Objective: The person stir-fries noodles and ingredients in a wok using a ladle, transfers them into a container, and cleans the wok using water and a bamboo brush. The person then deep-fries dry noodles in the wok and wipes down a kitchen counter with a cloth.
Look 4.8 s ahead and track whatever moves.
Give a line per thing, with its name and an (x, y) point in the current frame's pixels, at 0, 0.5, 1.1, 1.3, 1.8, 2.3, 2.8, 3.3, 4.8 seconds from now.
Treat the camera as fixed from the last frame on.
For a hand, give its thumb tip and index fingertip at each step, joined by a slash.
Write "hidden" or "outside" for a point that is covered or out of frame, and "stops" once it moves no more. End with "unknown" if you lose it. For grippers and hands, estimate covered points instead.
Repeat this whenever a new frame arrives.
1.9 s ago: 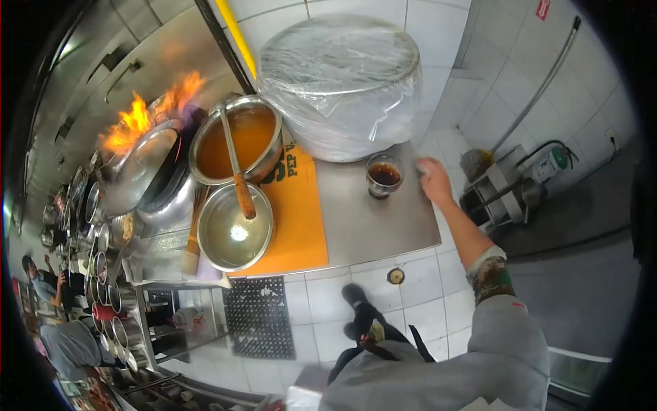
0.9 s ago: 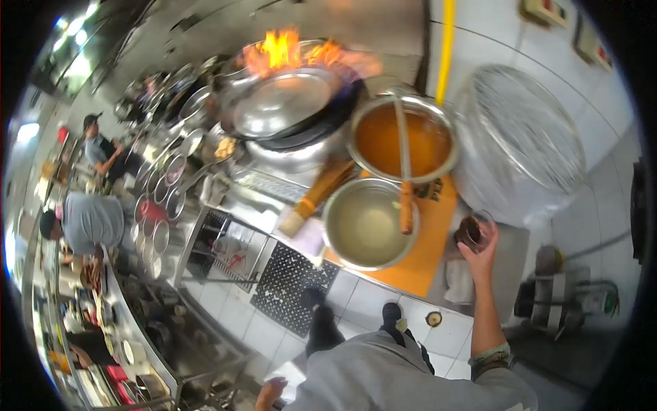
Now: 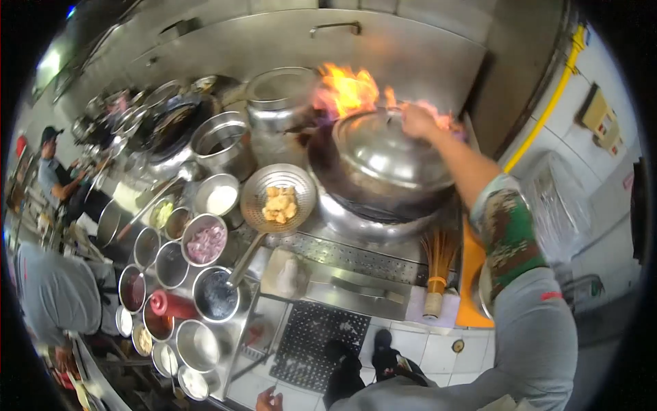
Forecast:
steel wok lid: (392, 149) (569, 177) (567, 194) (571, 188) stops
perforated steel skimmer: (278, 199) (278, 199) (289, 200) (286, 204) (283, 148) (296, 108) (275, 201) (276, 191) (276, 191)
batch of golden fried pieces: (279, 204) (279, 204) (303, 200) (296, 203) (282, 146) (385, 153) (380, 151) hidden hidden
long steel ladle with wooden grip: (515, 200) (515, 200) (515, 200) (515, 200) (510, 191) (479, 160) (436, 184) (467, 181) (459, 195)
large black wok: (378, 170) (378, 170) (378, 170) (378, 170) (378, 170) (378, 170) (378, 170) (378, 183) (378, 164)
left hand: (283, 396)/(274, 388) (255, 266)/(249, 243) (254, 259)/(258, 265) (258, 277)/(259, 277) (260, 248)/(258, 230) (276, 194)/(265, 170) (256, 264)/(258, 265) (401, 234)/(392, 232) (389, 222)/(384, 216)
right hand: (409, 122)/(408, 121) (583, 165)/(582, 158) (582, 176)/(584, 177) (552, 193)/(554, 198) (527, 243)/(530, 234) (506, 227)/(508, 203) (452, 218)/(452, 199) (517, 232)/(505, 204) (511, 238)/(500, 211)

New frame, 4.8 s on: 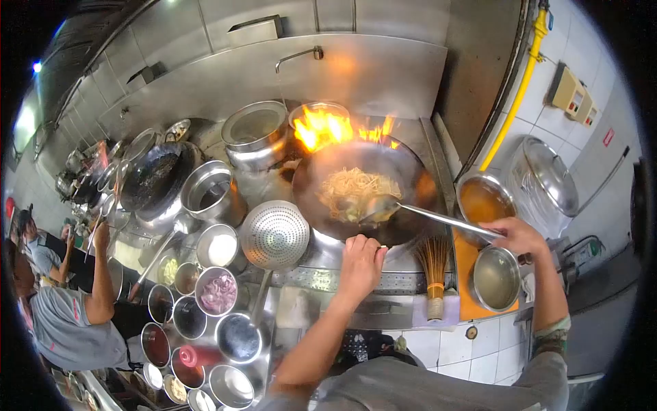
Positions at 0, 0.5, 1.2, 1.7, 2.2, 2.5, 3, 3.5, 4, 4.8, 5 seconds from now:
long steel ladle with wooden grip: (441, 218) (446, 194) hidden hidden hidden (416, 180) (440, 198) (437, 213) (438, 214) (443, 235) (463, 227)
large black wok: (363, 193) (364, 193) (362, 194) (362, 194) (362, 194) (362, 194) (365, 192) (366, 215) (364, 208) (365, 189) (364, 191)
heap of yellow noodles: (358, 193) (365, 193) (358, 199) (358, 199) (358, 199) (358, 199) (367, 193) (361, 175) (361, 181) (365, 194) (361, 193)
left hand: (383, 254)/(378, 250) (386, 249)/(382, 244) outside outside outside (362, 300)/(343, 281) (394, 251)/(388, 243) (383, 287)/(380, 284) (382, 282)/(377, 280) (377, 246)/(374, 239) (370, 260)/(366, 248)
right hand: (495, 244)/(482, 222) (486, 242)/(482, 217) (359, 365)/(356, 359) (383, 377)/(384, 375) (446, 239)/(448, 227) (452, 206)/(451, 194) (487, 232)/(478, 213) (486, 242)/(474, 222) (486, 245)/(474, 225) (449, 287)/(457, 264) (471, 278)/(474, 257)

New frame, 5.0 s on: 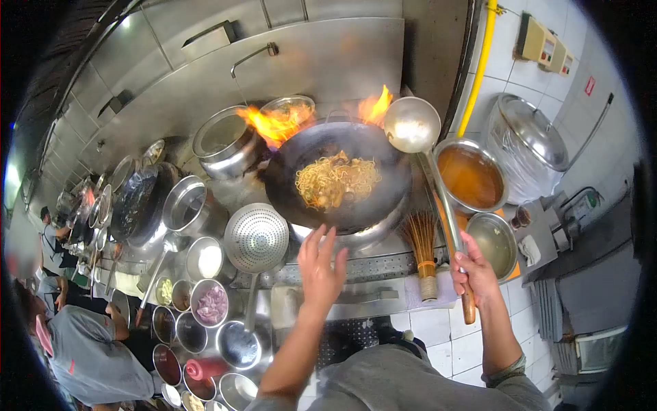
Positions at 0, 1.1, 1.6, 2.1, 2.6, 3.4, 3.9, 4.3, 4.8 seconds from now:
long steel ladle with wooden grip: (443, 200) (477, 168) hidden hidden hidden hidden hidden hidden hidden
left hand: (343, 252)/(337, 239) (355, 340)/(345, 330) outside unknown
right hand: (459, 256)/(460, 231) (497, 197)/(492, 178) (352, 238)/(335, 219) unknown

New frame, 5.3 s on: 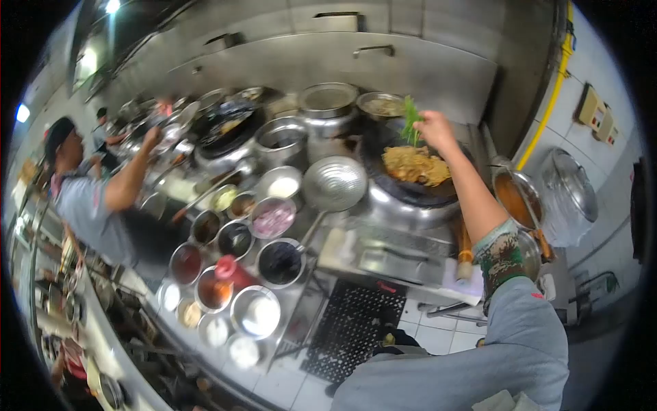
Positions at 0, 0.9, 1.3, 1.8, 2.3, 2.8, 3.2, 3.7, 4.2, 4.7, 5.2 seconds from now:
long steel ladle with wooden grip: (527, 206) (522, 184) (477, 170) (459, 164) (458, 160) (467, 173) (488, 168) (475, 161) (464, 157) (484, 172) (481, 179)
heap of yellow noodles: (416, 166) (416, 166) (416, 173) (416, 155) (416, 145) (417, 164) (424, 146) (422, 147) (422, 147) (424, 146) (426, 140)
bunch of cut green onions: (411, 119) (427, 144) (411, 155) hidden hidden hidden hidden hidden hidden hidden hidden
folded off-white cloth: (339, 250) (339, 250) (339, 250) (339, 250) (339, 250) (339, 250) (339, 250) (343, 242) (367, 228) (407, 215) (405, 226)
left hand: (209, 383)/(184, 381) (424, 192)/(420, 177) (436, 194)/(432, 192) (421, 211)/(417, 208) (412, 218)/(409, 215) (423, 200)/(420, 198) (425, 201)/(422, 197) (357, 245)/(339, 231) (370, 206)/(373, 211) (414, 194)/(418, 198) (410, 207)/(417, 212)
right hand: (419, 128)/(421, 124) (536, 222)/(539, 214) (511, 209)/(499, 190) (496, 205)/(485, 187) (495, 205)/(484, 186) (506, 213)/(495, 195) (522, 205)/(511, 188) (473, 199)/(478, 183) (469, 191)/(473, 180) (521, 210)/(509, 194) (518, 214)/(507, 197)

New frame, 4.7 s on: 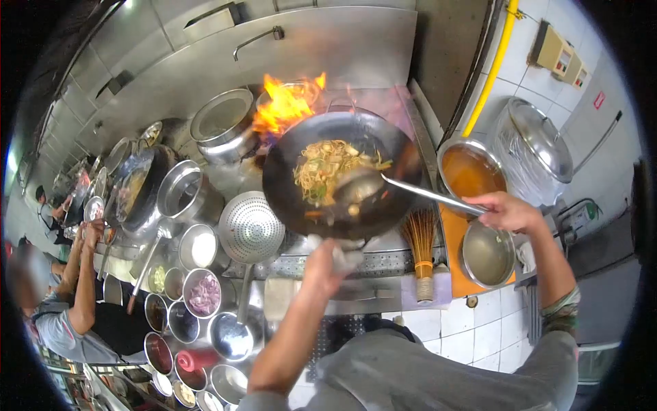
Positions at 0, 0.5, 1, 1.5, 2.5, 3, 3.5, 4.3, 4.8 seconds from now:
long steel ladle with wooden grip: (426, 194) (421, 206) (429, 209) (427, 233) (402, 190) (423, 216) (420, 210) (416, 206) (427, 202)
large black wok: (342, 175) (339, 192) (343, 185) (340, 168) (338, 169) (343, 186) (345, 187) (344, 198) (340, 183)
heap of yellow noodles: (334, 171) (332, 165) (337, 181) (340, 174) (339, 172) (341, 183) (338, 176) (329, 155) (329, 148)
folded off-white cloth: (338, 256) (336, 277) (342, 267) (335, 233) (338, 238) (345, 262) (349, 262) (348, 295) (339, 275)
left hand: (336, 237)/(345, 235) (333, 263)/(345, 262) (344, 260)/(349, 254) (337, 220)/(337, 219) (329, 216)/(338, 216) (341, 239)/(348, 236) (347, 251)/(353, 249) (349, 283)/(354, 275) (345, 265)/(347, 259)
right hand: (483, 221)/(465, 201) (480, 227)/(462, 208) (459, 268)/(456, 246) (434, 281)/(442, 256) (407, 218)/(410, 193) (481, 245)/(462, 221) (476, 232)/(457, 214) (469, 234)/(453, 213) (474, 241)/(463, 216)

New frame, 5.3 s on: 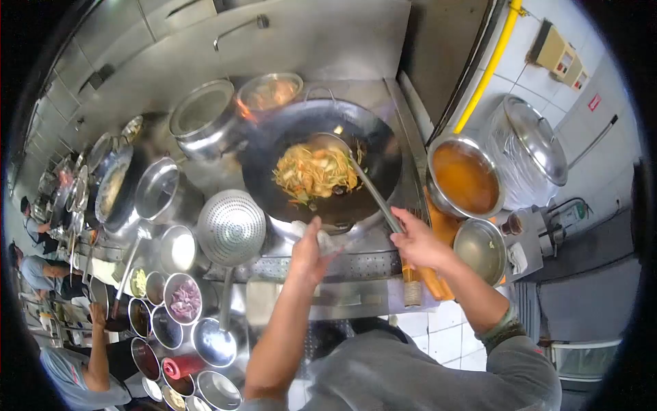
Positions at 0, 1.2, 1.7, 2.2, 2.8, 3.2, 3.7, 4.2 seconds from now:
long steel ladle with wooden grip: (380, 200) (400, 188) (403, 193) (408, 198) (408, 204) (420, 199) (404, 225) (386, 234)
large black wok: (322, 164) (324, 191) (324, 192) (323, 199) (323, 181) (325, 187) (322, 183) (312, 205)
heap of yellow noodles: (316, 172) (314, 150) (312, 151) (314, 142) (317, 171) (310, 180) (305, 168) (297, 173)
folded off-white cloth: (317, 238) (337, 288) (333, 296) (331, 307) (328, 268) (327, 285) (327, 290) (300, 303)
left hand: (316, 221)/(326, 223) (333, 278)/(339, 271) (331, 279)/(335, 270) (334, 282)/(338, 275) (326, 257)/(335, 257) (326, 279)/(334, 273) (336, 289)/(319, 270) (305, 294)/(315, 289)
right hand: (396, 234)/(397, 211) (458, 212)/(442, 191) (459, 221)/(442, 201) (462, 225)/(444, 202) (466, 227)/(448, 206) (465, 253)/(456, 222) (422, 254)/(424, 242) (423, 273)/(405, 264)

